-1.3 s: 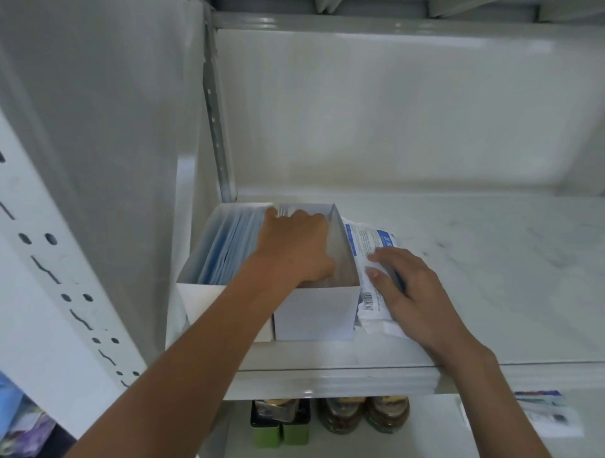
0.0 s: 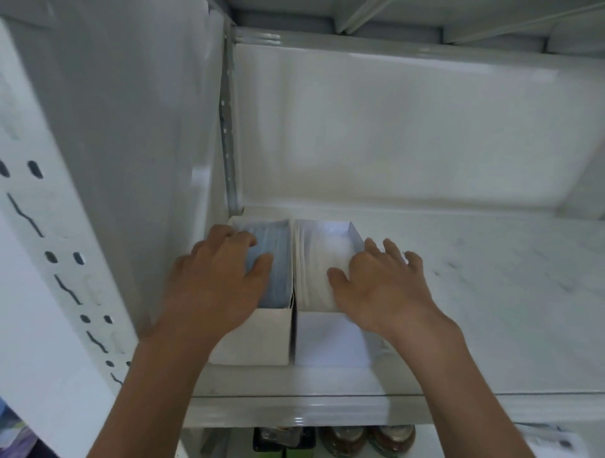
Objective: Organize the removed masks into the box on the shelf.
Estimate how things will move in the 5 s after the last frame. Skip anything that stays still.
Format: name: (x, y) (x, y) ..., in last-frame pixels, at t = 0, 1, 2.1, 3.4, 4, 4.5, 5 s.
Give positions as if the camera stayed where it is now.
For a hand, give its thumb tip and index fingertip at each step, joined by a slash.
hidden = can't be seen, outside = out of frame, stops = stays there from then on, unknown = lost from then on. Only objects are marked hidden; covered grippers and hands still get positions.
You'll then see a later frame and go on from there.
white wrapped mask packet: (348, 264) (334, 249) (343, 264) (333, 252) hidden hidden hidden
left hand: (266, 251)/(255, 244) (273, 259)/(269, 255) (260, 259)/(265, 252) (263, 259)/(266, 255) (262, 259)/(268, 259) (262, 259)/(268, 260) (264, 263)/(266, 247)
right hand: (336, 265)/(352, 287) (351, 261)/(367, 250) (359, 264)/(344, 261) (323, 251)/(339, 253) (322, 266)/(318, 270) (305, 271)/(303, 253) (312, 268)/(308, 257)

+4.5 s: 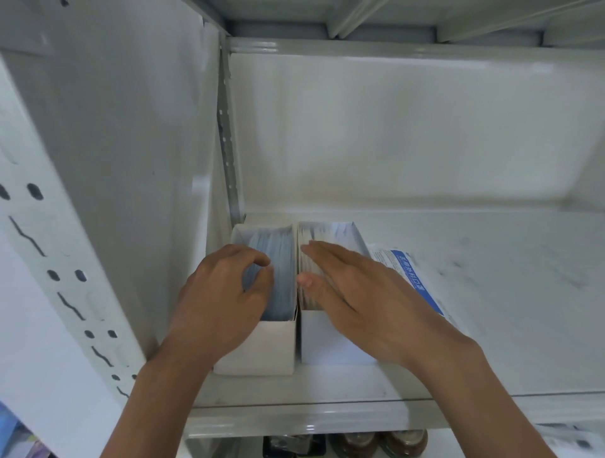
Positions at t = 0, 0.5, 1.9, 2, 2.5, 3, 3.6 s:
cream box of blue masks: (262, 312) (262, 312) (258, 308) (258, 308) (258, 310) (260, 308) (264, 297)
left hand: (264, 267)/(269, 267) (265, 270)/(267, 254) (268, 262)/(268, 265) (266, 256)/(266, 260) (264, 262)/(265, 279) (254, 247)/(243, 238) (272, 252)/(261, 248)
right hand: (306, 277)/(304, 259) (313, 275)/(309, 263) (319, 278)/(307, 284) (318, 278)/(308, 284) (287, 321)/(284, 279) (323, 270)/(326, 242) (328, 264)/(328, 245)

